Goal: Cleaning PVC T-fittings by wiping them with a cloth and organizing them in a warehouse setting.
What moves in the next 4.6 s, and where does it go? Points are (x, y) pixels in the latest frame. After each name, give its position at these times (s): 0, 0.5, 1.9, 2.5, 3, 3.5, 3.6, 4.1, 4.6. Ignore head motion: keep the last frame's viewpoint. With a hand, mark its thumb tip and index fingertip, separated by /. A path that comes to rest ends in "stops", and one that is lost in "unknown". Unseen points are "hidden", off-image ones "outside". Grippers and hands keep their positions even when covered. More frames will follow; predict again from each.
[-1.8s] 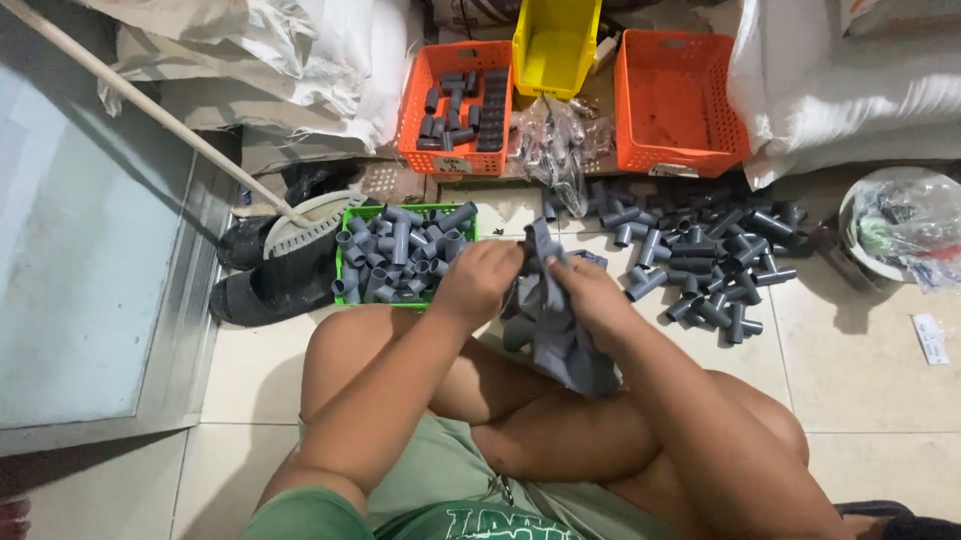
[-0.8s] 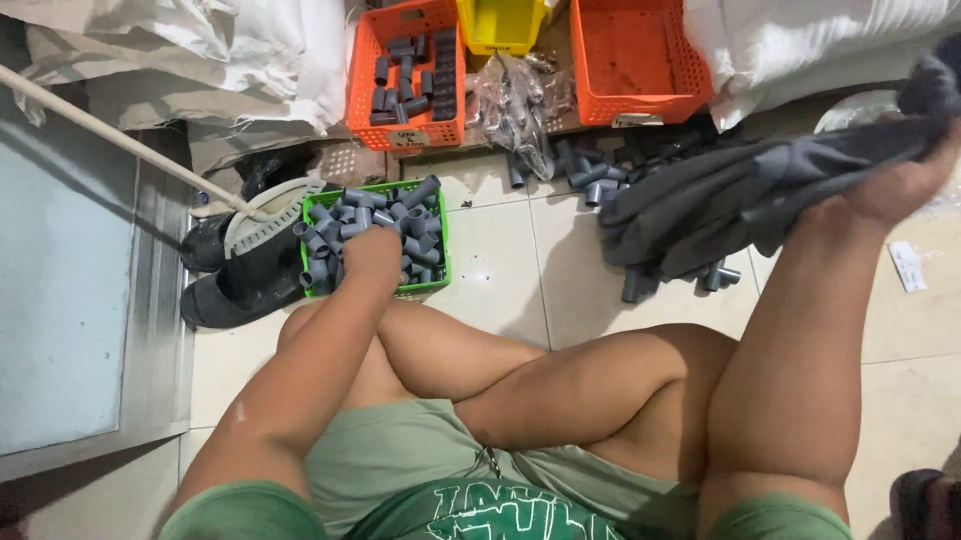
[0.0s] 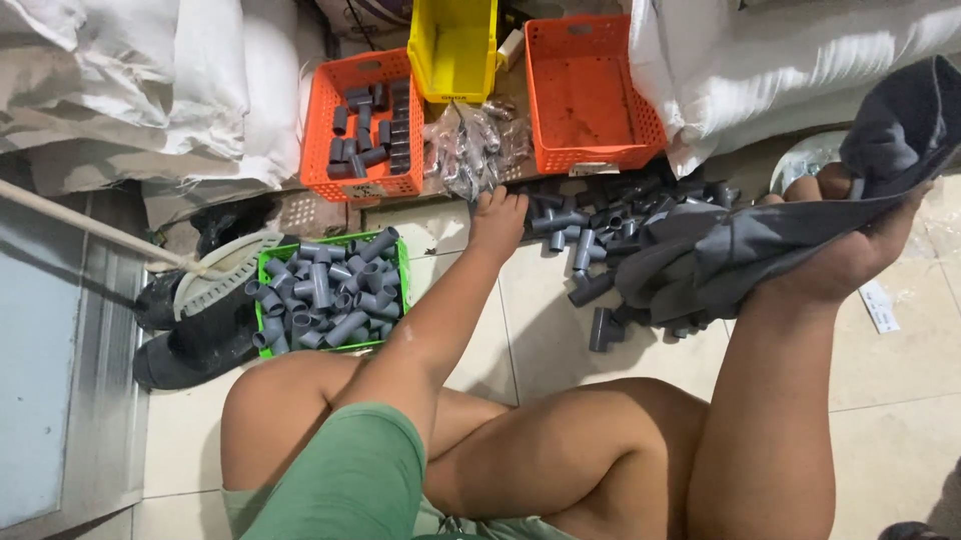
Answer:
grey cloth: (781, 233) (762, 213) hidden (444, 314) (451, 320) (387, 297) (394, 289) (441, 355) (451, 308)
grey PVC T-fitting: hidden (513, 235) (431, 361) (403, 287) (404, 286) (407, 293) (410, 295) (425, 303) (413, 277)
left hand: (515, 216)/(517, 207) (506, 247)/(499, 227) (352, 315)/(390, 304) (410, 288)/(421, 322) (416, 289)/(415, 318) (414, 296)/(426, 308) (418, 302)/(425, 311) (438, 321)/(419, 306) (395, 286)/(418, 276)
right hand: (882, 183)/(904, 152) (884, 174)/(830, 151) unknown

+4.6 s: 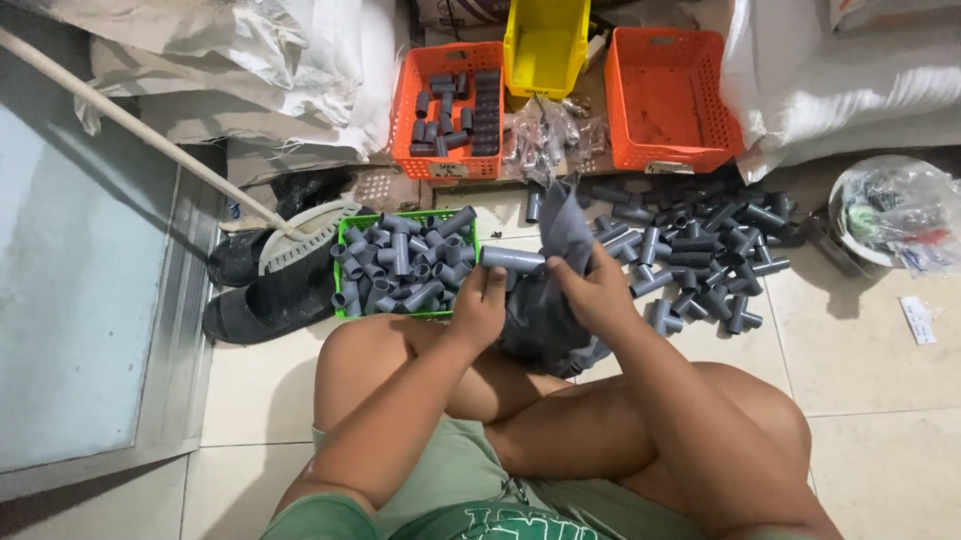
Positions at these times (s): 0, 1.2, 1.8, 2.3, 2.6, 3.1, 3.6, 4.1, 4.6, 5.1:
grey cloth: (553, 293) (547, 293) (555, 287) (563, 302) (536, 288) (536, 288) (558, 341) (559, 351) (550, 318) (575, 297)
grey PVC T-fitting: (512, 262) (517, 292) (504, 257) (515, 264) (506, 275) (507, 280) (522, 294) (525, 299) (503, 279) (501, 271)
left hand: (500, 267)/(511, 264) (526, 288)/(521, 286) (513, 265)/(507, 253) (520, 277)/(504, 254) (510, 274)/(512, 251) (535, 285)/(529, 271) (543, 315)/(532, 288) (529, 322)/(535, 286) (507, 286)/(503, 266) (477, 263)/(512, 249)
right hand: (555, 260)/(562, 249) (562, 296)/(562, 293) (570, 259)/(567, 254) (531, 289)/(509, 293) (516, 315)/(527, 274) (537, 315)/(533, 274) (539, 307)/(535, 302) (536, 309)/(532, 303) (547, 300)/(545, 288) (518, 288)/(509, 257)

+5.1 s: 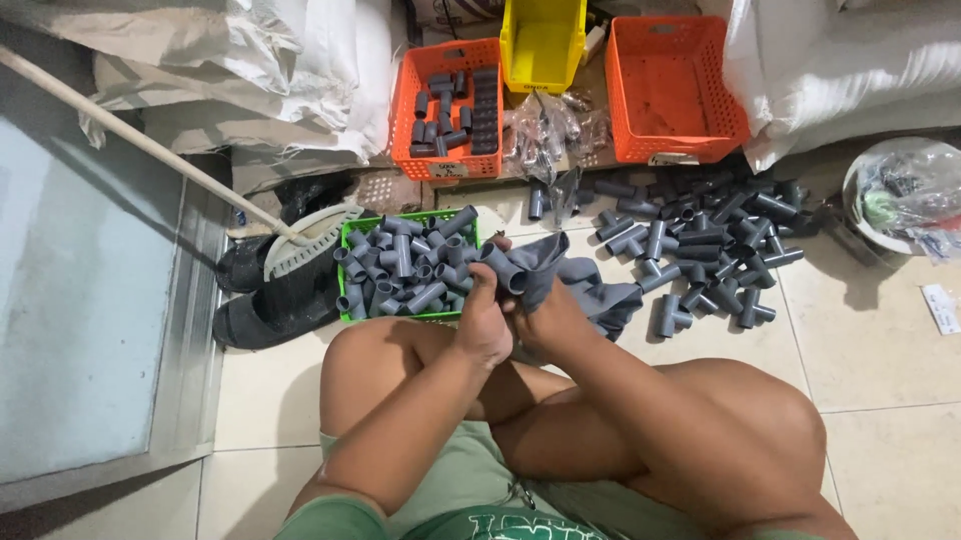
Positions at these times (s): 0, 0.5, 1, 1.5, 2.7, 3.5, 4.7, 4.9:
grey cloth: (578, 293) (541, 303) (547, 293) (542, 327) (545, 282) (554, 289) (782, 242) (819, 277)
grey PVC T-fitting: (502, 268) (506, 261) (489, 254) (504, 272) (492, 257) (497, 280) (350, 239) hidden
left hand: (477, 261)/(513, 245) (511, 270)/(496, 254) (512, 267)/(497, 247) (519, 282)/(513, 262) (465, 243)/(498, 221) (495, 273)/(457, 211) (413, 262)/(375, 237) (498, 246)/(468, 222)
right hand: (519, 286)/(510, 253) (551, 264)/(546, 258) (549, 266)/(554, 267) (539, 282)/(532, 288) (511, 312)/(503, 300) (513, 294)/(511, 308) (853, 210)/(897, 185) (861, 193)/(871, 193)

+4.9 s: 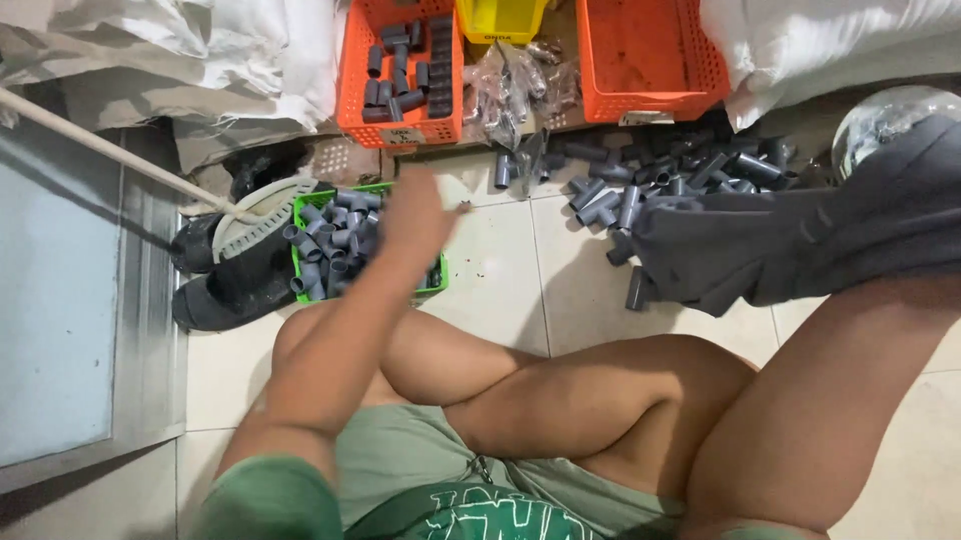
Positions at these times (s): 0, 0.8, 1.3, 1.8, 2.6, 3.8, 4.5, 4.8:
grey cloth: (803, 233) (873, 216) (868, 210) (656, 206) (535, 240) (547, 294) (536, 293) (538, 295)
grey PVC T-fitting: (598, 207) (598, 207) (611, 221) (537, 189) (479, 221) (475, 249) stops
small clear plastic bag: (530, 162) (559, 207) (529, 209) stops
left hand: (466, 210)/(434, 186) (549, 222)/(543, 211) (594, 234)/(598, 217) (561, 203)/(542, 173) (486, 232)/(476, 213) (475, 232)/(481, 239) (471, 223)/(480, 233) (464, 212)/(482, 225)
right hand: (854, 138)/(866, 137) outside outside (613, 229)/(605, 216) (506, 236)/(509, 196) (504, 282)/(496, 273) (505, 282)/(481, 267) (513, 267)/(497, 263)

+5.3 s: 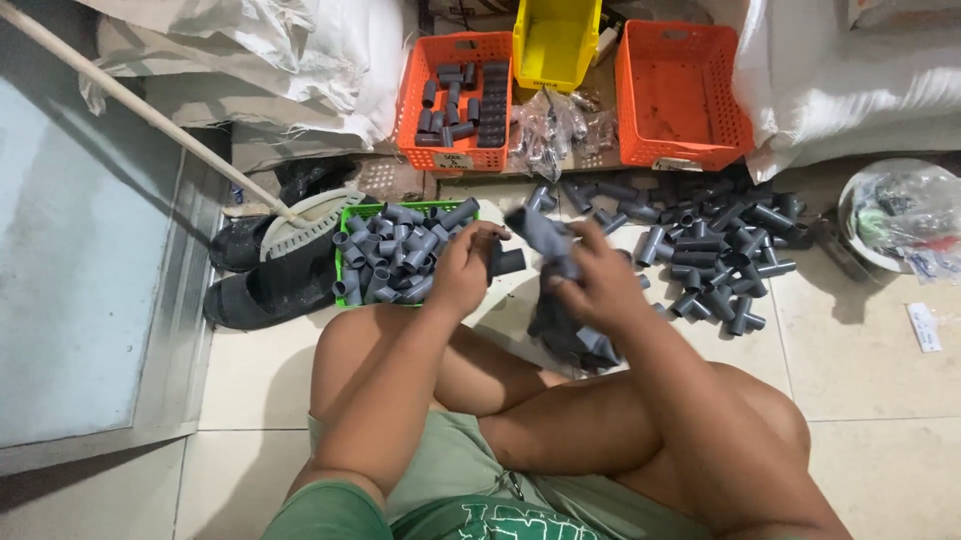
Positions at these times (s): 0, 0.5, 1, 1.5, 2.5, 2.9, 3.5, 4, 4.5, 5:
grey cloth: (565, 297) (567, 294) (568, 308) (552, 311) (543, 327) (564, 305) (551, 321) (556, 318) (570, 304) (556, 317)
grey PVC T-fitting: (505, 260) (532, 272) (516, 263) (499, 260) (511, 251) (495, 237) (530, 256) (518, 246) (514, 248) (509, 243)
left hand: (481, 231)/(501, 235) (519, 267)/(529, 263) (478, 240)/(510, 242) (477, 234)/(495, 250) (506, 236)/(501, 237) (479, 228)/(486, 234) (530, 264)/(520, 254) (521, 249)/(522, 250) (486, 233)/(492, 229) (511, 250)/(502, 227)
right hand: (557, 281)/(547, 246) (551, 262)/(541, 255) (576, 243)/(573, 246) (519, 291)/(520, 274) (533, 292)/(542, 298) (578, 261)/(561, 253) (545, 249)/(544, 254) (548, 255)/(548, 255) (582, 233)/(576, 236) (540, 276)/(530, 266)

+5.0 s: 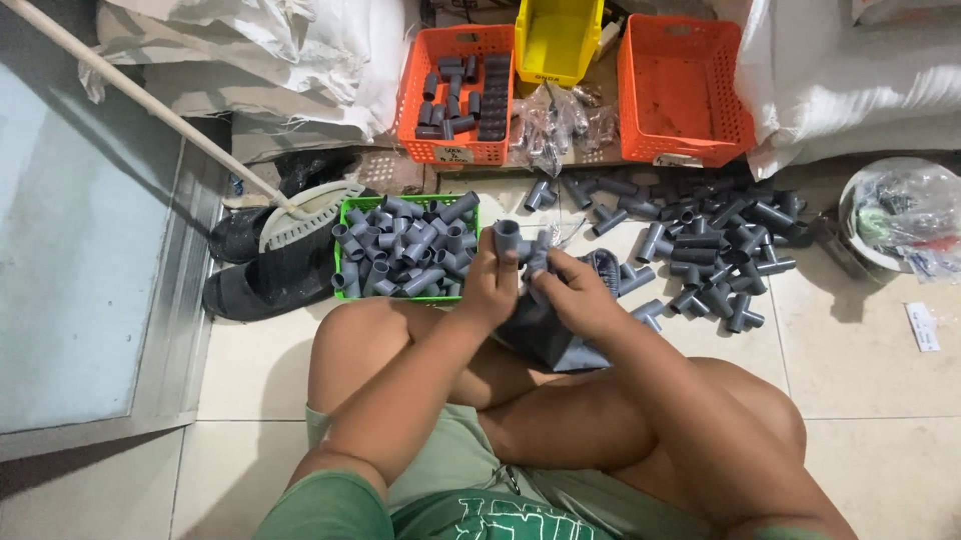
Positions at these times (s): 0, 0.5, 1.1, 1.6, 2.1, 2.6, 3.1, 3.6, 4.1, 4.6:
grey PVC T-fitting: (510, 243) (516, 246) (520, 237) (523, 238) (521, 242) (514, 236) (525, 248) (516, 259) (521, 260) (517, 225)
left hand: (513, 250)/(503, 228) (525, 250)/(525, 237) (527, 248)/(531, 235) (522, 243)/(529, 231) (533, 259)/(524, 233) (508, 243)/(503, 235) (528, 268)/(522, 252) (527, 254)/(521, 266) (504, 239)/(518, 253) (501, 224)/(493, 214)
right hand: (540, 277)/(530, 267) (567, 255)/(567, 242) (549, 271)/(535, 265) (553, 275)/(544, 283) (557, 246)/(542, 229) (551, 256)/(553, 253) (553, 261)/(551, 246) (549, 280)/(544, 284) (562, 253)/(555, 256) (525, 272)/(523, 271)

